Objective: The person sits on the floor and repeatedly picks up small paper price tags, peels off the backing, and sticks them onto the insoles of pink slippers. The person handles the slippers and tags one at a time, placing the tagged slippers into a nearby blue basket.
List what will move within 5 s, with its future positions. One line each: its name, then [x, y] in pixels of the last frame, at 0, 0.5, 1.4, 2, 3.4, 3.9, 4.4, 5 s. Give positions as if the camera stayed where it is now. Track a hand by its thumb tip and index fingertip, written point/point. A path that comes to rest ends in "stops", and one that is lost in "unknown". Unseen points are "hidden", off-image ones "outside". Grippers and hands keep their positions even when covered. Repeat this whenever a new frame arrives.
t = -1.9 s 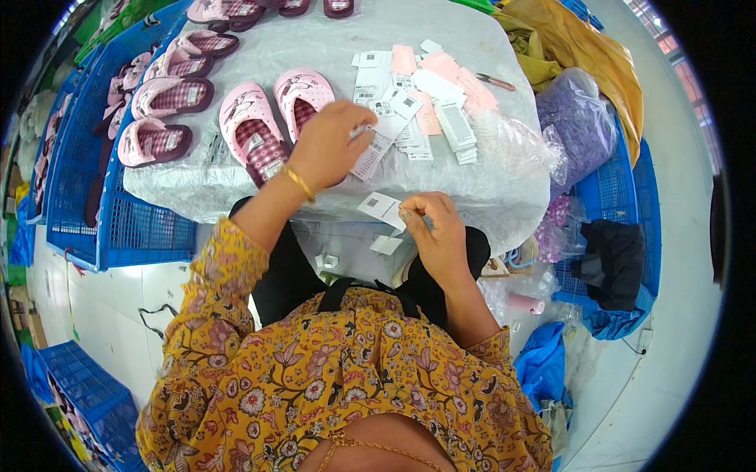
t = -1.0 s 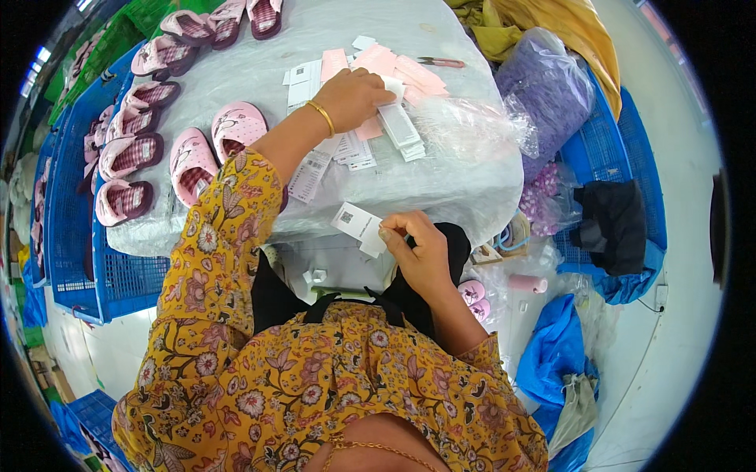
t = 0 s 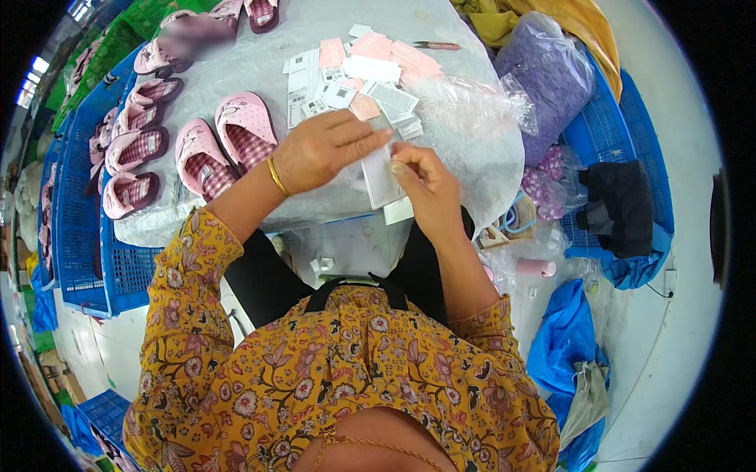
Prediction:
bunch of paper tags on a string: [396, 205] [379, 224] [356, 223] [362, 235] [346, 233] [352, 219] [356, 216] [343, 219]
white printed paper tag: [380, 175] [366, 192] [341, 183] [355, 171] [353, 230] [352, 219] [355, 216] [342, 219]
small white QR code tag: [338, 94] [338, 94] [338, 94] [338, 94] [338, 94] [338, 94] [337, 106] [362, 144]
left hand: [351, 150]/[391, 132] [362, 171]/[356, 177] [362, 132]/[345, 141] [350, 177]/[351, 166] [353, 186]/[350, 184] [309, 111]/[304, 99] [324, 115]/[320, 117] [348, 158]/[344, 153]
right hand: [397, 167]/[399, 161] [381, 179]/[385, 174] [360, 162]/[362, 156] [366, 178]/[368, 163] [369, 190]/[376, 174] [370, 188]/[371, 181] [365, 171]/[370, 155] [360, 169]/[363, 153]

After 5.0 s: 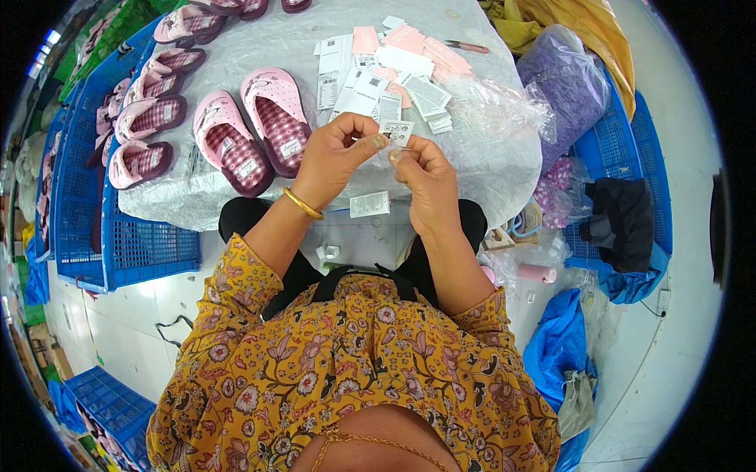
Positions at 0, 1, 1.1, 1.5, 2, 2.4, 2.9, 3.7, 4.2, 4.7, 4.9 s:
pink slipper with plaid insole: [232, 143] [232, 143] [232, 143] [232, 143] [232, 143] [232, 143] [232, 143] [232, 143] [238, 154] [250, 155] [250, 155]
pink slipper with plaid insole: [278, 120] [278, 120] [278, 120] [278, 120] [275, 102] [280, 104] [279, 102] [274, 129] [259, 99] stops
bunch of paper tags on a string: [370, 204] [336, 214] [329, 218] [303, 219] [287, 215] [272, 212] stops
left hand: [382, 143]/[377, 138] [346, 178]/[344, 173] [337, 186]/[335, 180] [303, 189]/[302, 180] [264, 121]/[266, 117] [262, 129]/[270, 125] [266, 129]/[272, 125] [249, 118]/[258, 106] [232, 139]/[241, 131] [242, 139]/[254, 124] [244, 138]/[253, 124]
right hand: [392, 156]/[395, 141] [361, 193]/[361, 186] [352, 204]/[354, 196] [322, 197]/[322, 196] [281, 138]/[288, 124] [282, 146]/[291, 126] [282, 142]/[292, 124] [268, 116]/[268, 110] [257, 140]/[263, 127] [265, 137]/[262, 123] [263, 134]/[260, 123]

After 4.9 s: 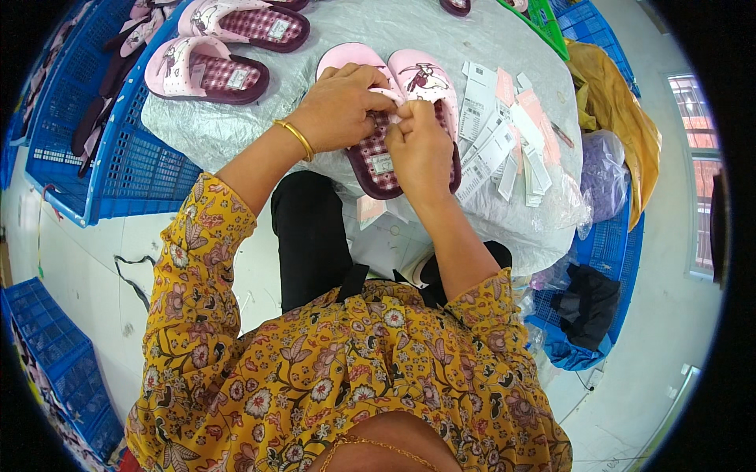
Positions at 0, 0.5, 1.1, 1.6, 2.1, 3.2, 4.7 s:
pink slipper with plaid insole: [371, 139] [370, 140] [370, 133] [376, 133] [380, 151] [380, 151] [399, 103]
pink slipper with plaid insole: [428, 94] [428, 94] [428, 94] [428, 94] [428, 94] [428, 94] [441, 84]
bunch of paper tags on a string: [378, 211] [379, 212] [374, 206] [430, 180] [429, 180] [428, 184] [428, 171]
left hand: [371, 117]/[388, 108] [373, 107]/[384, 99] [372, 89]/[379, 82] [385, 91]/[387, 84] [406, 86]/[413, 90] [425, 147]/[432, 134] [312, 99]/[310, 93]
right hand: [397, 126]/[404, 115] [397, 122]/[405, 109] [378, 205]/[395, 194] [442, 164]/[450, 148] [437, 157]/[442, 135] [437, 154]/[443, 150] [434, 115]/[439, 95]

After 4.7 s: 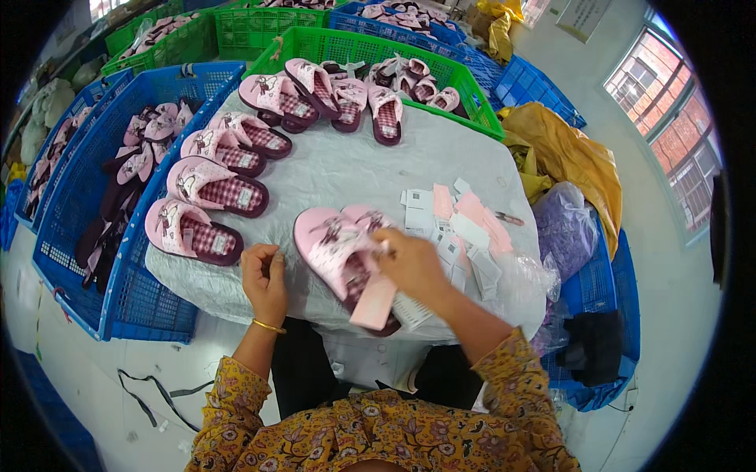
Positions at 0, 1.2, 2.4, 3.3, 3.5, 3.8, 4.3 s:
pink paper tag: hidden hidden [463, 227] [463, 210] [468, 213] [483, 210] [448, 281]
left hand: [278, 257]/[276, 252] [286, 281]/[288, 276] [303, 253]/[294, 237] [331, 270]/[325, 247] [366, 277]/[365, 254] [410, 283]/[412, 260] [447, 284]/[449, 278]
right hand: [374, 255]/[376, 236] [298, 87]/[306, 84] [469, 231]/[474, 221] [469, 213]/[468, 209] [476, 209]/[478, 205] [493, 210]/[496, 206] [454, 316]/[463, 313]

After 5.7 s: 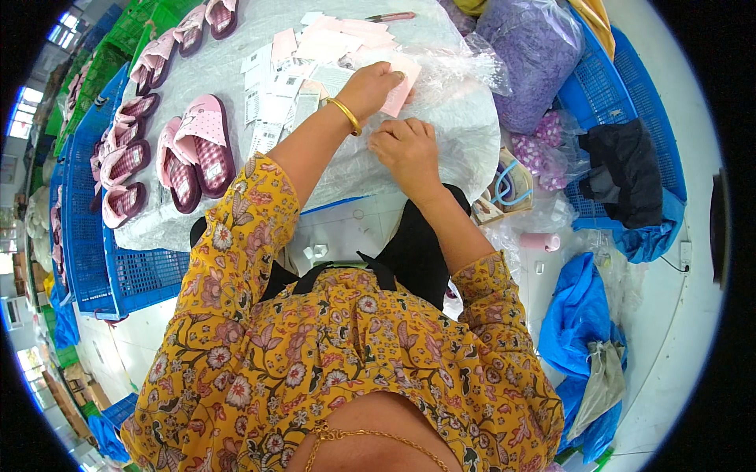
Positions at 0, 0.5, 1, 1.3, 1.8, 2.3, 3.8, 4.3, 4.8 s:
pink paper tag: [399, 85] [408, 93] [396, 123] [377, 117] [351, 125] [369, 159] [328, 193] [329, 205] [339, 213]
thin tag string: hidden hidden [417, 138] [396, 167] [384, 160] [396, 209] hidden hidden hidden
long white barcode label: [275, 109] [275, 109] [275, 109] [275, 109] [275, 109] [275, 109] [275, 109] [275, 109] [254, 109]
left hand: [403, 75]/[408, 82] [411, 82]/[416, 87] [391, 120]/[402, 117] [366, 114]/[378, 108] [345, 127]/[356, 119] [359, 165]/[369, 150] [327, 176]/[322, 173] [295, 121]/[270, 113] [286, 113]/[267, 114]
right hand: [376, 146]/[379, 143] [335, 258]/[330, 257] [414, 144]/[432, 120] [391, 166]/[407, 143] [380, 166]/[399, 137] [374, 154]/[386, 132] [340, 180]/[339, 173] [340, 180]/[342, 173] [343, 183]/[346, 179]

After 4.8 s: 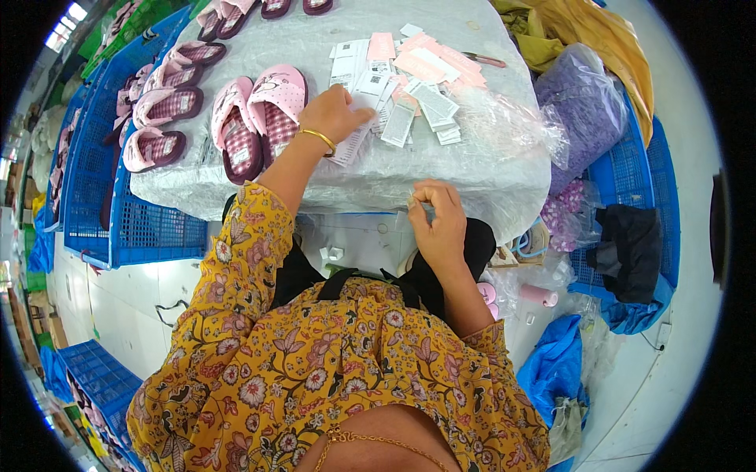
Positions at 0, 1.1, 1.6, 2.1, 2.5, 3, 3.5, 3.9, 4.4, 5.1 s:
pink paper tag: [403, 230] [401, 234] [384, 224] hidden hidden hidden hidden hidden hidden hidden
long white barcode label: [364, 104] [349, 113] [328, 94] [370, 167] [358, 181] [354, 216] [357, 201] [369, 192] [371, 198] [366, 214]
left hand: [367, 115]/[345, 108] [349, 103]/[340, 97] [334, 68]/[320, 87] [373, 178]/[373, 173] [369, 196]/[368, 189] [377, 191]/[375, 183] [369, 182]/[367, 178] [372, 192]/[368, 188] [377, 201]/[374, 196] [373, 202]/[372, 206]
right hand: [414, 204]/[419, 201] [413, 206]/[418, 201] [404, 185]/[410, 181] [396, 148]/[399, 148] [385, 182]/[388, 172] [392, 190]/[397, 183] [388, 199]/[401, 177] [389, 198]/[396, 180] [386, 198]/[389, 189] [380, 218]/[384, 206]

